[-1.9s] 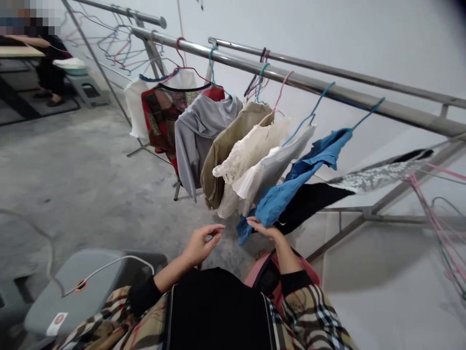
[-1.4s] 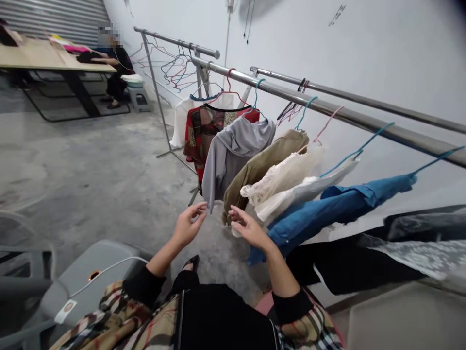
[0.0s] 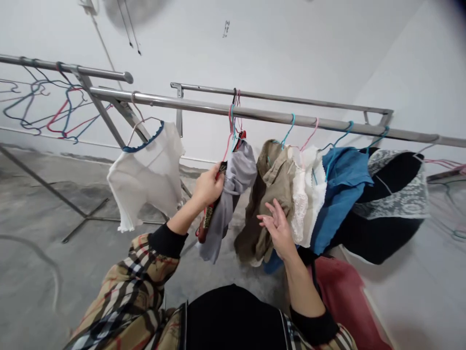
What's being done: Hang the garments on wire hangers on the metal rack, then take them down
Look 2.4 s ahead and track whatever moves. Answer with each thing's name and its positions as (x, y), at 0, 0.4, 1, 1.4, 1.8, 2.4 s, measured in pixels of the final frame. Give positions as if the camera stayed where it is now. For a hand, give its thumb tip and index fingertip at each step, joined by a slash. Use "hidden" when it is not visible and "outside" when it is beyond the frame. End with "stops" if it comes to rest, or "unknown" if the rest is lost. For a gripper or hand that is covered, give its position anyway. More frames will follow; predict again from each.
white top with blue collar: (148, 175) (148, 175) (148, 175) (158, 179) (157, 188) (146, 221)
red patterned top: (208, 214) (232, 196) (221, 201) stops
light gray hoodie: (229, 194) (250, 205) (234, 200) stops
pale pink wire hanger: (142, 124) (142, 124) (142, 124) (145, 125) (139, 127) (131, 142)
red wire hanger: (229, 144) (254, 141) (236, 141) stops
turquoise wire hanger: (234, 134) (264, 139) stops
left hand: (224, 175)/(224, 163) (234, 171)/(235, 158) (194, 165)/(179, 143) (142, 162)/(138, 148) (143, 168)/(137, 179) (154, 189)/(142, 201)
right hand: (265, 217)/(274, 198) (269, 212)/(279, 195) (271, 215)/(282, 199) (262, 217)/(270, 201) (255, 221)/(262, 205) (248, 236)/(247, 225)

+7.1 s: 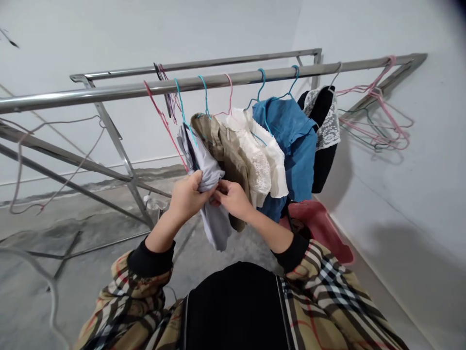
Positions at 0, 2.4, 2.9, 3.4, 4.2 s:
light gray hoodie: (209, 185) (265, 220) (384, 221) (341, 227) (327, 228)
khaki garment: (226, 156) (226, 156) (226, 156) (240, 173) (255, 191)
turquoise wire hanger: (185, 131) (202, 126) stops
turquoise wire hanger: (206, 105) (206, 105) (206, 105) (209, 103) (224, 104)
left hand: (211, 186)/(203, 189) (274, 217)/(272, 209) (249, 150)/(233, 129) (236, 132)/(227, 137) (251, 166)/(245, 169)
right hand: (207, 192)/(207, 190) (266, 234)/(262, 229) (400, 197)/(403, 193) (338, 201)/(339, 199) (292, 207)/(278, 204)

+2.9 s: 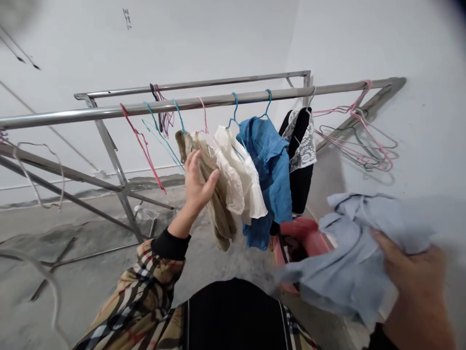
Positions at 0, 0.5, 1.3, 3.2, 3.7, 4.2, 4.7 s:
light gray hoodie: (360, 255) (327, 253) (303, 257) (303, 257) hidden hidden hidden
khaki garment: (215, 199) (215, 192) (222, 212) (246, 237) (346, 218) (298, 222) (298, 222)
cream lace top: (228, 175) (228, 175) (228, 175) (228, 175) (228, 175) (222, 170) (228, 185)
turquoise wire hanger: (181, 122) (184, 125) (187, 129) (191, 144) stops
pink wire hanger: (205, 121) (205, 121) (205, 121) (205, 121) (205, 121) (206, 127) (209, 133)
left hand: (217, 171)/(201, 151) (209, 152)/(205, 155) (216, 187)/(210, 190) (239, 224)/(245, 225) (249, 174)/(223, 147) (240, 173)/(234, 176) (246, 186)/(238, 185)
right hand: (372, 229)/(379, 224) (324, 224)/(326, 222) (258, 233)/(247, 227) (240, 237)/(236, 232) (376, 220)/(383, 213) (310, 223)/(310, 218) (239, 201)/(239, 203)

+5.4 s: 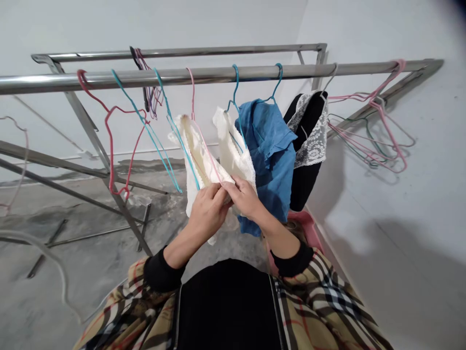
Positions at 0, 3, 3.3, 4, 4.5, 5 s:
cream lace top: (204, 175) (311, 232) (318, 234) stops
white ruffled top: (234, 154) (234, 154) (247, 160) (233, 162) (248, 170) (245, 183)
pink wire hanger: (200, 136) (212, 133) stops
teal blue wire hanger: (235, 112) (235, 112) (237, 115) (235, 132) (241, 127) (235, 124)
left hand: (227, 199)/(229, 189) (272, 178)/(248, 147) (263, 174)/(252, 175) (250, 191)/(253, 194) (253, 186)/(249, 183) (254, 190)/(247, 186)
right hand: (224, 182)/(223, 188) (341, 218)/(341, 215) (294, 218)/(289, 211) (252, 181)/(249, 186) (255, 182)/(255, 180) (247, 183)/(247, 180)

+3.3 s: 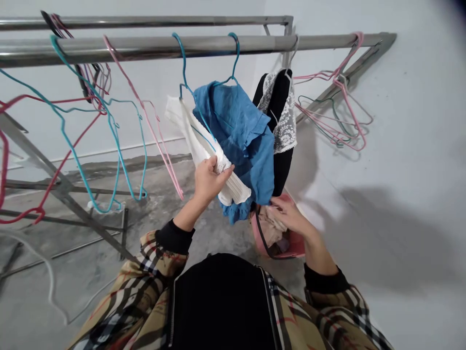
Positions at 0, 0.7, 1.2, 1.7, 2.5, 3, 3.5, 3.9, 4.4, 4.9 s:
white ruffled top: (208, 156) (187, 160) (207, 168) (205, 183) (248, 225) (297, 231) (302, 224) (280, 253) stops
blue shirt: (240, 141) (240, 141) (240, 141) (240, 141) (240, 141) (240, 141) (242, 162) (244, 176) (224, 188) (225, 170)
teal blue wire hanger: (191, 102) (188, 123) (195, 116) (186, 115) stops
teal blue wire hanger: (233, 74) (233, 74) (233, 74) (233, 74) (233, 74) (233, 74) (234, 76) (236, 75) (225, 80) (228, 80)
left hand: (232, 167)/(221, 170) (219, 188)/(223, 190) (220, 183)/(217, 179) (221, 188)/(213, 184) (254, 216)/(262, 207) (275, 161)/(250, 121) (263, 127)/(247, 123) (263, 132)/(254, 140) (235, 152)/(239, 152) (243, 173)/(248, 162)
right hand: (270, 207)/(264, 200) (218, 177)/(216, 183) (222, 179)/(223, 175) (214, 180)/(215, 176) (250, 227)/(252, 204) (320, 210)/(322, 197) (308, 181)/(310, 172) (264, 146)/(263, 145) (249, 143)/(242, 151) (239, 151)/(243, 151)

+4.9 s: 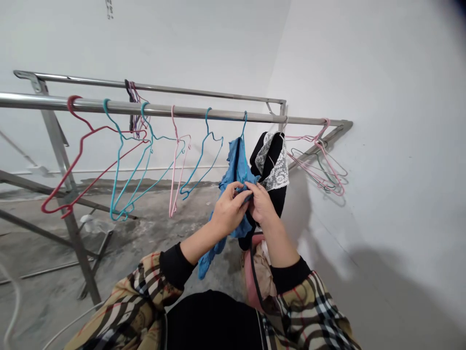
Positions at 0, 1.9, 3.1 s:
blue shirt: (233, 194) hidden (283, 259)
black top with white lace: (271, 170) (277, 178) (275, 168)
teal blue wire hanger: (242, 136) (239, 148) (239, 148)
left hand: (245, 200)/(251, 191) (289, 188)/(281, 179) (275, 185)/(279, 185)

